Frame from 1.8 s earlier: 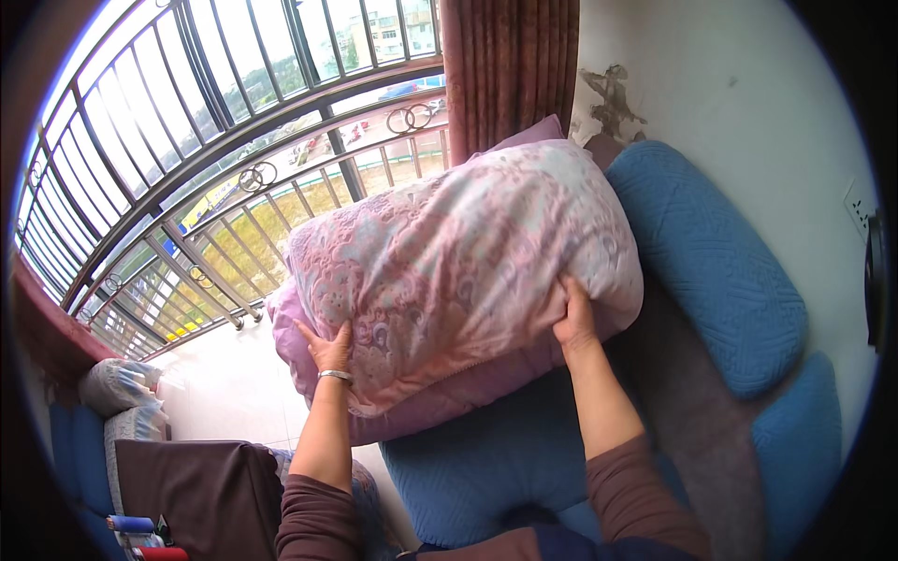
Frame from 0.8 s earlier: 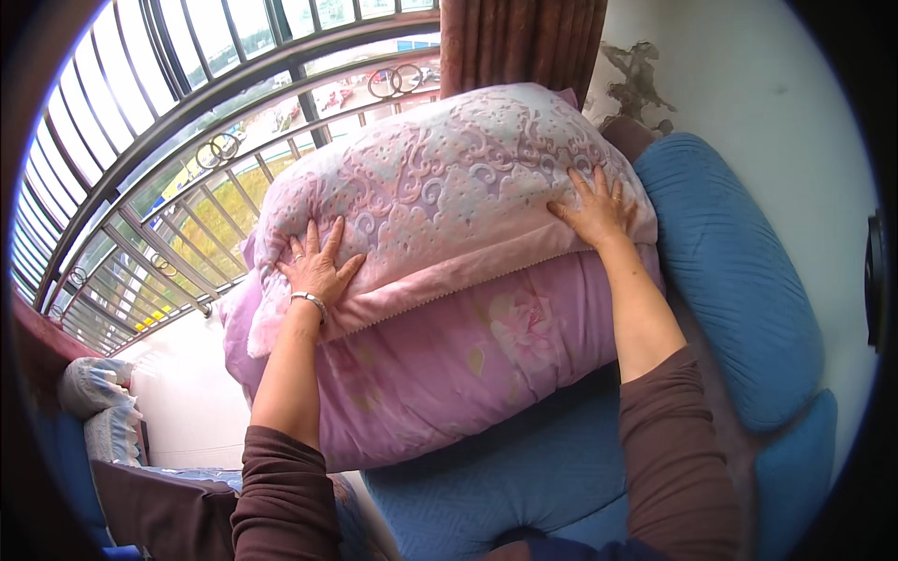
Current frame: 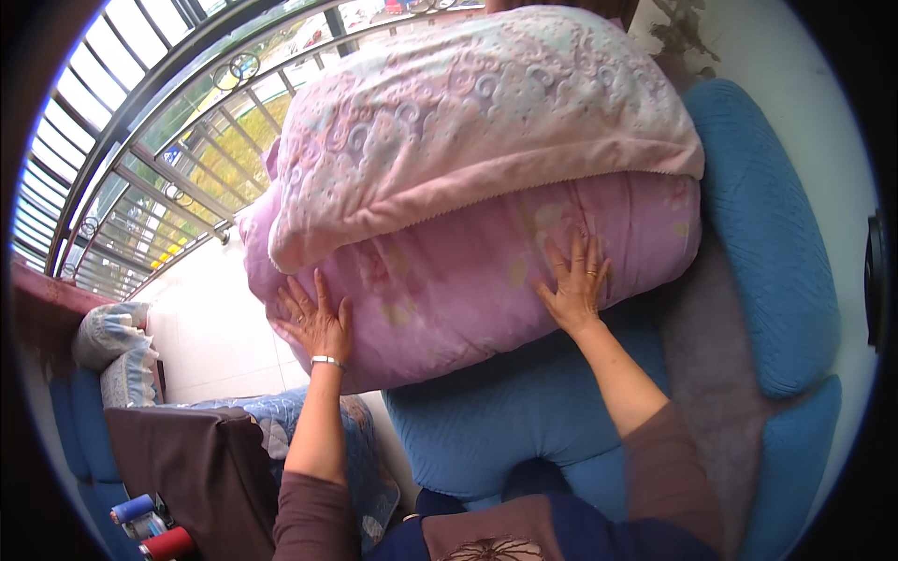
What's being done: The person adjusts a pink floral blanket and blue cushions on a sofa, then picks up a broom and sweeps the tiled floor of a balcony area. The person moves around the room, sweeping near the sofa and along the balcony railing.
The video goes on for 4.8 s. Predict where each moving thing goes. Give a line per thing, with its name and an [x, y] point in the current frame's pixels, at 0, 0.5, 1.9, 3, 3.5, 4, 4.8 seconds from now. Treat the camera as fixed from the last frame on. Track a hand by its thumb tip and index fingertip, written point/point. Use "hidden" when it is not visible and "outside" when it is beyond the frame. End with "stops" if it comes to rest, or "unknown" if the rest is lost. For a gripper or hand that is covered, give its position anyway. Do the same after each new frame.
left hand: [345, 297]/[314, 270] [362, 353]/[347, 333] [433, 396]/[425, 371] [501, 421]/[502, 400] [504, 423]/[505, 402] [535, 506]/[533, 488] [507, 491]/[497, 488]
right hand: [540, 276]/[554, 235] [562, 305]/[580, 289] [560, 373]/[581, 356] [594, 470]/[616, 458] [597, 466]/[618, 456] outside [539, 500]/[541, 484]

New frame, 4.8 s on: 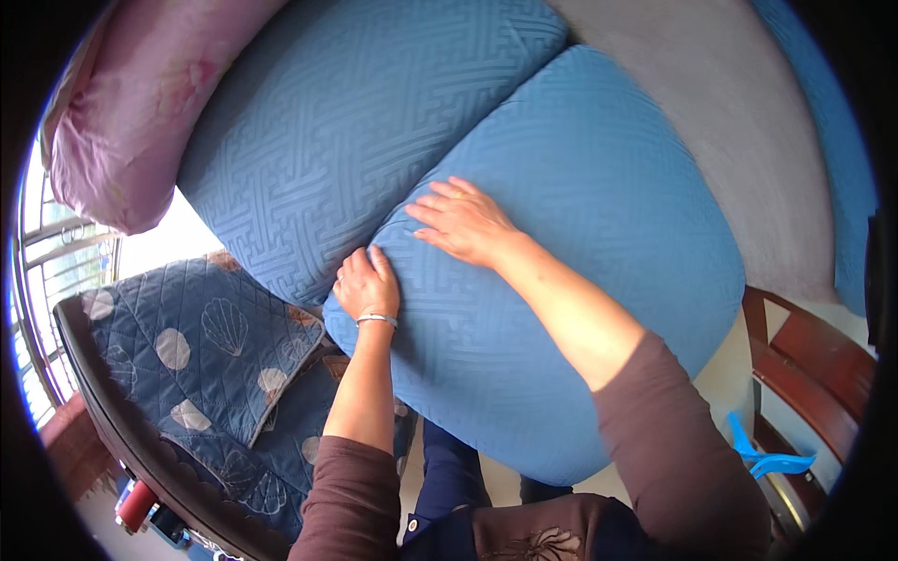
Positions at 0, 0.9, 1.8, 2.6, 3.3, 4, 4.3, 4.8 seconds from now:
left hand: [383, 249]/[372, 251] [384, 254]/[378, 265] [507, 386]/[495, 353] [553, 447]/[553, 418] outside outside [264, 560]/[252, 556] [244, 552]/[241, 552]
right hand: [425, 236]/[420, 209] [480, 146]/[484, 132] [537, 470]/[529, 461] [627, 411]/[636, 376] outside outside [228, 521]/[212, 520] [217, 516]/[216, 516]

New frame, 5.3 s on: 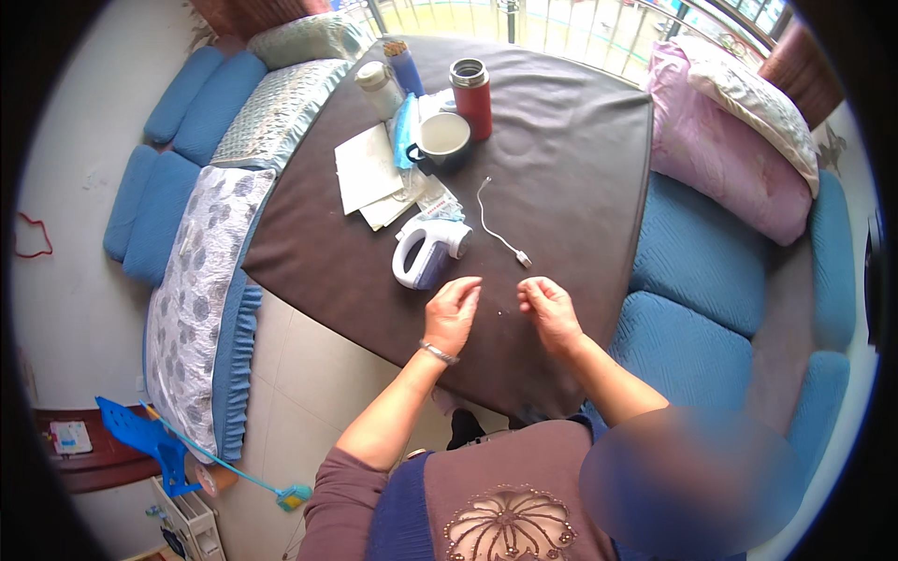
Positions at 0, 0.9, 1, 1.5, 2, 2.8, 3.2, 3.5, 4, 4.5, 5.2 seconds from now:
blue broom with yellow tape: [224, 464] [224, 464] [224, 464] [224, 464] [224, 464] [224, 464] [224, 464] [224, 464] [224, 464] [224, 464] [204, 478]
left hand: [475, 291]/[477, 278] [443, 329]/[448, 321] [444, 329]/[449, 322] [366, 344]/[400, 337] [255, 436]/[266, 419] [174, 365]/[189, 342] [172, 394]/[178, 374] [165, 416]/[167, 406] [169, 429]/[170, 422] [176, 445]/[177, 439] [178, 458]/[189, 471]
right hand: [526, 283]/[520, 289] [496, 330]/[481, 316] [496, 333]/[482, 317] [397, 365]/[385, 359] [276, 446]/[263, 449] [196, 359]/[192, 357] [181, 383]/[180, 381] [155, 409]/[159, 408] [156, 419]/[158, 420] [167, 415]/[173, 409] [150, 481]/[146, 477]

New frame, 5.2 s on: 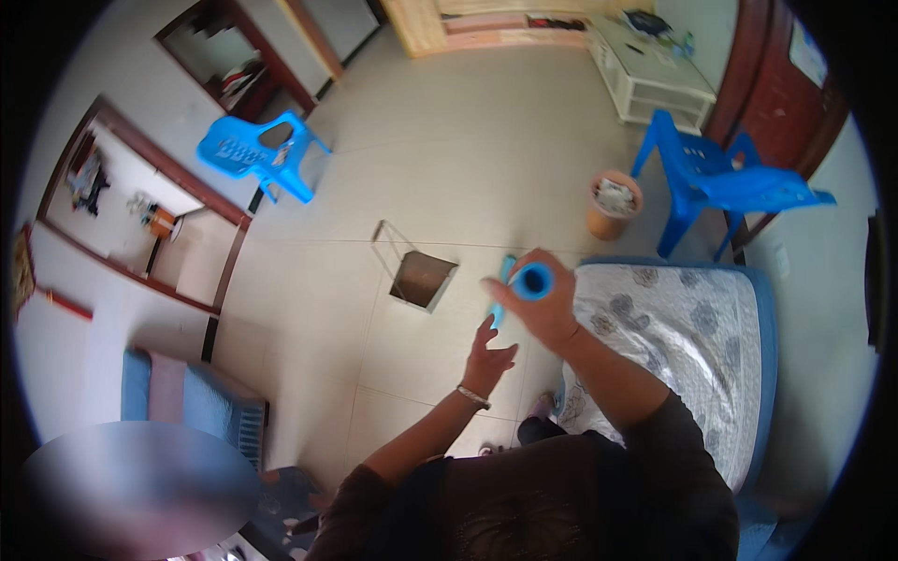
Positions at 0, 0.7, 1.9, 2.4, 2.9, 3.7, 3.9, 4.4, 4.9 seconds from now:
blue broom with yellow tape: [516, 288] [384, 456] outside outside hidden outside outside outside outside
left hand: [513, 349]/[495, 326] [366, 472]/[356, 467] outside outside unknown
right hand: [497, 287]/[519, 283] [273, 559]/[270, 539] outside outside outside unknown

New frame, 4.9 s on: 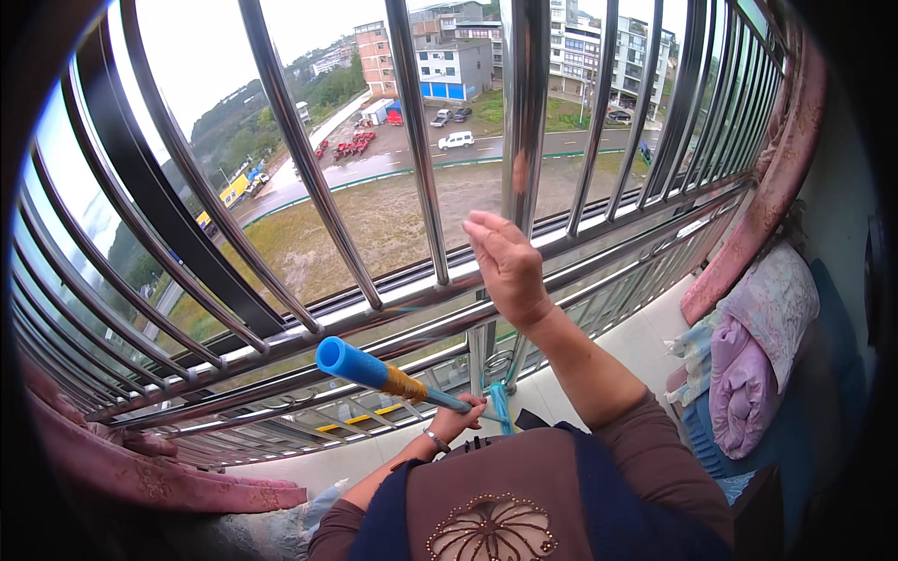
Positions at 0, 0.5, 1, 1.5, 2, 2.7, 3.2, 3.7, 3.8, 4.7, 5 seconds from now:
blue broom with yellow tape: [442, 400] [453, 394] [484, 395] [512, 369] [578, 402] [604, 407] [670, 369] [678, 314] [676, 313] [701, 270] [714, 274]
left hand: [483, 404]/[481, 407] [480, 401]/[474, 401] [514, 405]/[508, 402] [551, 384]/[545, 378] [558, 415]/[553, 409] [624, 400]/[608, 404] [703, 355]/[691, 360] [700, 318]/[690, 314] [694, 310]/[685, 309] [712, 262]/[710, 261] [724, 275]/[722, 268]
right hand: [477, 236]/[472, 219] [489, 377]/[484, 369] [492, 412]/[490, 393] [520, 383]/[518, 376] [577, 407]/[578, 402] [579, 413]/[582, 411] [635, 379]/[639, 379] [655, 325]/[660, 324] [653, 329]/[658, 326] [692, 286]/[690, 285] [706, 283]/[707, 282]

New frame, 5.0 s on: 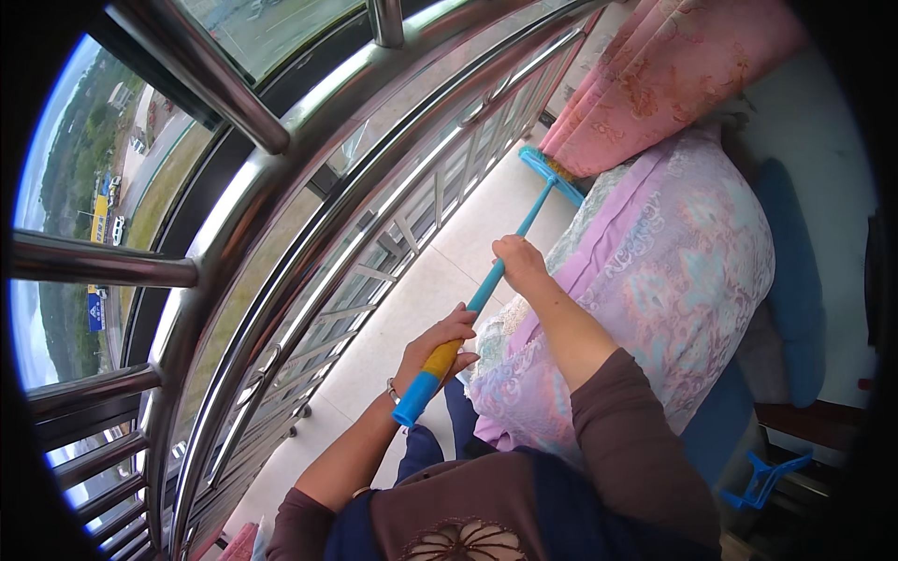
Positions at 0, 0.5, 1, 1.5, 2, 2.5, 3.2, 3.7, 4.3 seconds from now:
blue broom with yellow tape: [491, 282] [506, 257] [480, 263] [518, 244] [517, 217] [512, 210] [494, 276] [393, 405] [414, 420]
left hand: [475, 359]/[472, 335] [497, 311]/[496, 286] [471, 338]/[457, 329] [513, 294]/[511, 276] [508, 263]/[508, 246] [505, 256]/[503, 242] [483, 344]/[476, 329] [366, 497]/[354, 489] [391, 486]/[379, 480]
right hand: [498, 259]/[501, 256] [515, 240]/[514, 238] [479, 252]/[487, 254] [531, 224]/[529, 225] [531, 203]/[528, 205] [526, 197]/[523, 198] [507, 260]/[503, 262] [413, 372]/[414, 367] [423, 384]/[433, 379]

